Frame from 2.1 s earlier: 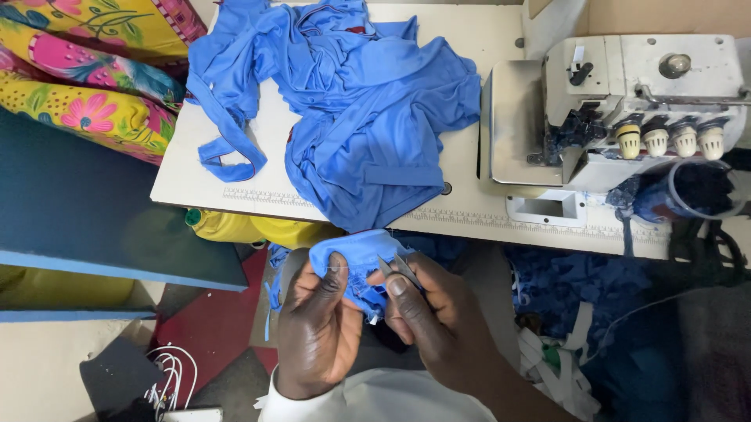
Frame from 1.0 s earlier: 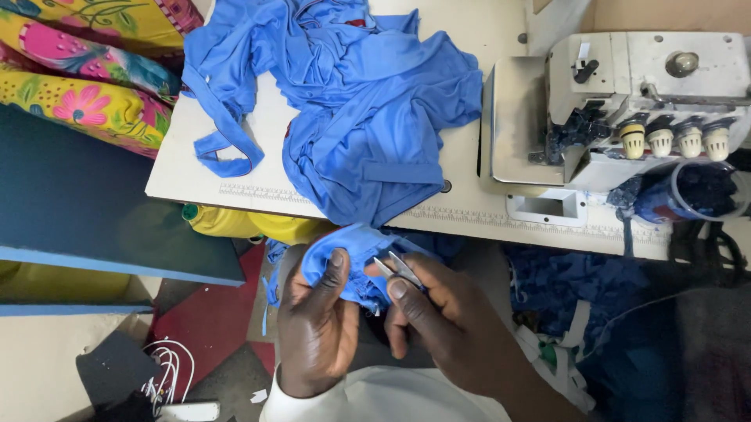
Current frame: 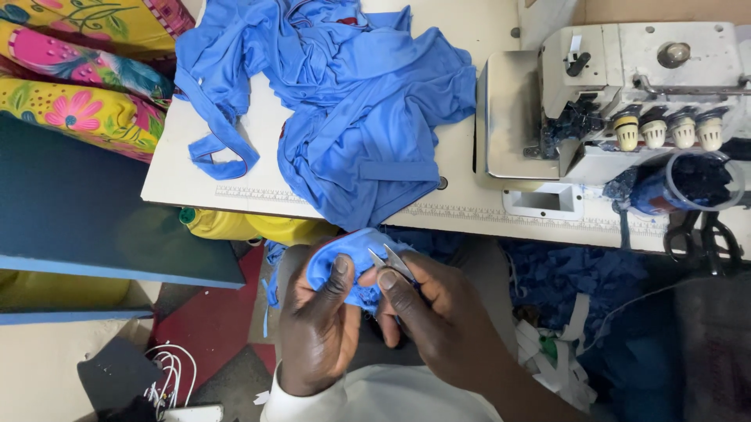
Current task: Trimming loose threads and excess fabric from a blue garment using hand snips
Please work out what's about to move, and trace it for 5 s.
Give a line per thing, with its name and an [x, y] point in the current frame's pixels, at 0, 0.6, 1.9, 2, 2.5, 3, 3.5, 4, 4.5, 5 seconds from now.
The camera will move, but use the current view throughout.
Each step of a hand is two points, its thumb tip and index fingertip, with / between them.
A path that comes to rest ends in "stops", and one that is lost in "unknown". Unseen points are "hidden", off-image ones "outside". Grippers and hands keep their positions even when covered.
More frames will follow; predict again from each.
blue garment with red-trimmed edge: [356, 260] [344, 261] [341, 263] [342, 262] [343, 257] [349, 256] [345, 256] [345, 254] [352, 255] [339, 253]
small metal thread snips: [394, 264] [402, 260] [387, 265] [387, 264] [384, 264] [393, 247] [384, 251] [386, 251] [390, 235] [383, 252]
left hand: [340, 260]/[342, 245] [306, 239]/[322, 218] [308, 250]/[328, 248] [310, 252]/[331, 247] [349, 264]/[351, 252] [338, 241]/[346, 229] [326, 238]/[333, 233] [325, 239]/[333, 230] [342, 246]/[354, 233] [315, 238]/[314, 222]
right hand: [386, 279]/[363, 289] [397, 274]/[371, 273] [380, 278]/[350, 278] [381, 278]/[351, 278] [370, 273]/[379, 315] [386, 258]/[365, 266] [378, 260]/[351, 264] [378, 258]/[352, 263] [381, 241]/[368, 275] [376, 260]/[351, 260]

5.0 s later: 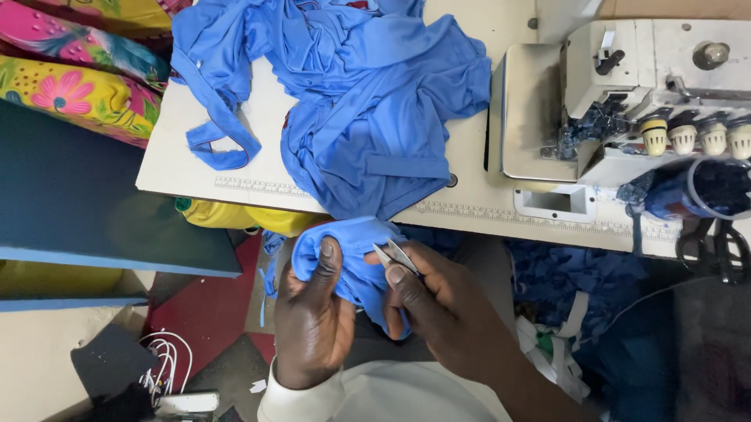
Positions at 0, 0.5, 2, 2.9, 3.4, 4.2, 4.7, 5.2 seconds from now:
blue garment with red-trimmed edge: [352, 260] [353, 264] [358, 263] [357, 263] [362, 274] [362, 276] [366, 274] [369, 268]
small metal thread snips: [399, 260] [401, 263] [403, 262] [402, 249] [412, 264] [410, 271] stops
left hand: [328, 244]/[325, 226] [328, 246]/[333, 220] [341, 247]/[331, 229] [380, 263]/[370, 259] [355, 251]/[338, 264] [355, 259]/[332, 276] [360, 261]/[340, 254] [382, 270]/[379, 259]
right hand: [393, 270]/[365, 267] [395, 275]/[365, 271] [396, 272]/[369, 271] [393, 258]/[390, 294] [406, 277]/[379, 276] [402, 284]/[369, 279] [395, 279]/[377, 291] [393, 281]/[393, 312]

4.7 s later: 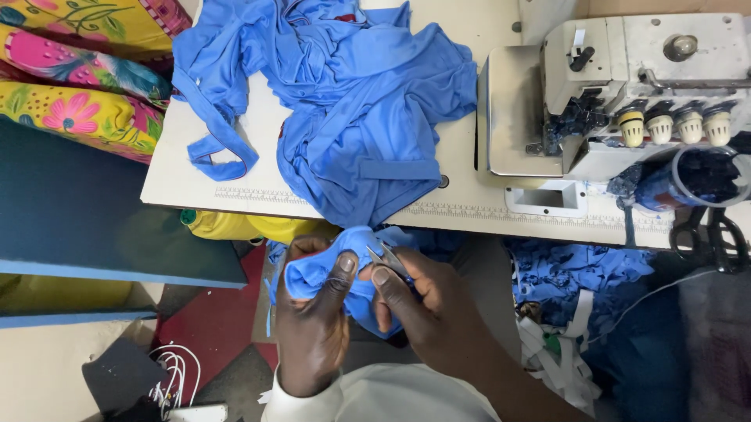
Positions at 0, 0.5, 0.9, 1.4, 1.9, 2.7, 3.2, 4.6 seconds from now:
blue garment with red-trimmed edge: [353, 270] [356, 264] [355, 273] [346, 270] [345, 273] [333, 265] [325, 255] [346, 253]
small metal thread snips: [392, 264] [392, 263] [418, 239] [384, 261] [384, 260] [385, 244] [371, 247] [385, 236]
left hand: [347, 258]/[328, 252] [369, 266]/[366, 256] [338, 250]/[320, 233] [330, 256]/[330, 256] [334, 256]/[336, 259] [319, 241]/[318, 223] [308, 244]/[312, 233] [335, 247]/[338, 245]
right hand: [379, 272]/[364, 286] [377, 275]/[380, 306] [414, 247]/[390, 253] [378, 270]/[354, 275] [377, 269]/[355, 277] [379, 255]/[359, 254] [362, 258]/[340, 255] [378, 243]/[374, 273]

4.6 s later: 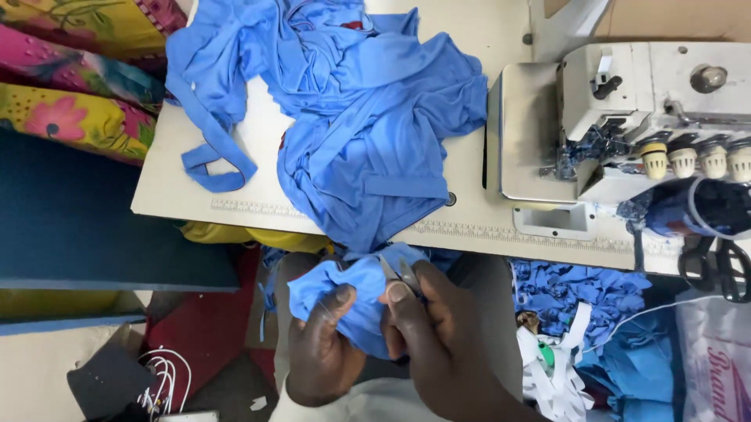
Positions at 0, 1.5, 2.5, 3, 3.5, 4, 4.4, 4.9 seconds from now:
blue garment with red-trimmed edge: [359, 293] [349, 314] [358, 320] [348, 320] [341, 322] [347, 335] [354, 342] [358, 328]
small metal thread snips: [401, 277] [398, 330] [400, 326] [396, 326] [431, 309] [400, 286] [408, 284] [399, 281]
left hand: [346, 285]/[349, 281] [360, 316]/[349, 288] [371, 320]/[363, 306] [342, 330]/[340, 313] [351, 320]/[334, 290] [360, 340]/[358, 320] [346, 314]/[327, 284] [360, 294]/[331, 306]
right hand: [395, 286]/[389, 316] [387, 341]/[367, 309] [397, 333]/[406, 362] [418, 331]/[363, 328] [398, 316]/[397, 295] [380, 301]/[387, 328] [388, 295]/[402, 321] [386, 287]/[404, 311]

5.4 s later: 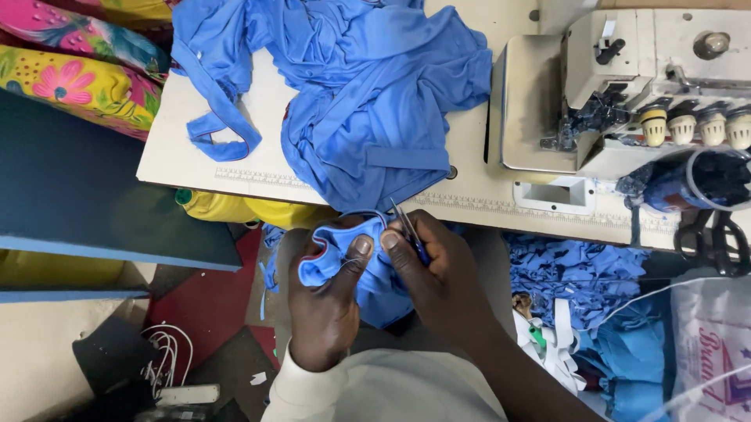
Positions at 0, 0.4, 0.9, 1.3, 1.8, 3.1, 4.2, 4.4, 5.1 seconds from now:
blue garment with red-trimmed edge: [364, 265] [348, 251] [342, 245] [341, 248] [351, 261] [344, 264] [362, 272] [360, 278] [365, 280]
small metal thread snips: [408, 229] [391, 261] [383, 262] [384, 263] [383, 267] [379, 267] [406, 261] [408, 253] [417, 230]
left hand: [366, 237]/[365, 223] [350, 233]/[342, 221] [348, 237]/[345, 236] [345, 240]/[335, 235] [353, 246]/[348, 233] [357, 254]/[346, 254] [381, 268]/[380, 258] [373, 263]/[368, 257] [371, 264]/[373, 253]
right hand: [390, 236]/[395, 253] [414, 270]/[374, 276] [401, 260]/[355, 267] [399, 258]/[355, 266] [388, 272]/[377, 286] [387, 280]/[368, 275] [407, 263]/[410, 292] [413, 256]/[412, 298] [401, 244]/[415, 270]

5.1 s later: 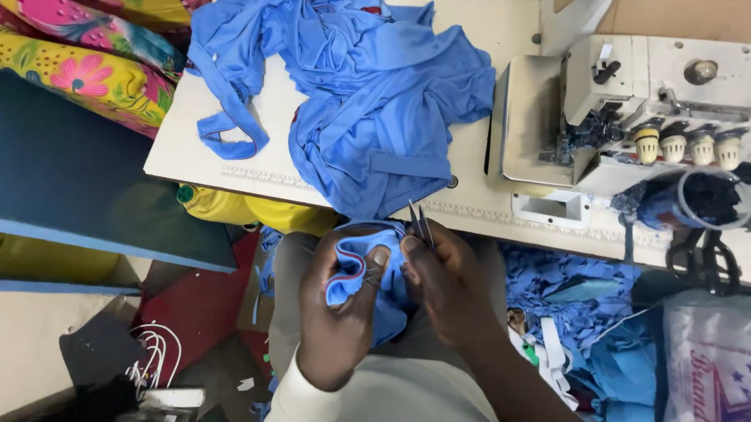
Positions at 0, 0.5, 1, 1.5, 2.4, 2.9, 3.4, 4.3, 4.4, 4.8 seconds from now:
blue garment with red-trimmed edge: [370, 270] [376, 274] [377, 266] [358, 245] [367, 248] [377, 255] [382, 253] [382, 260] stops
small metal thread snips: [421, 226] [412, 233] [420, 226] [389, 253] [385, 254] [400, 255] [414, 240] [436, 216] [456, 208] [439, 208]
left hand: [378, 251]/[380, 241] [386, 250]/[389, 233] [376, 234]/[379, 216] [356, 225]/[354, 216] [363, 230]/[358, 224] [379, 236]/[382, 226] [400, 239]/[402, 227] [377, 241]/[376, 234] [371, 243]/[361, 243] [366, 241]/[352, 229]
right hand: [406, 238]/[418, 264] [402, 240]/[412, 259] [402, 231]/[404, 243] [403, 259]/[369, 267] [395, 261]/[373, 267] [396, 259]/[410, 289] [418, 247]/[416, 289] [417, 220]/[428, 243] [430, 215]/[440, 240] [422, 216]/[436, 241]

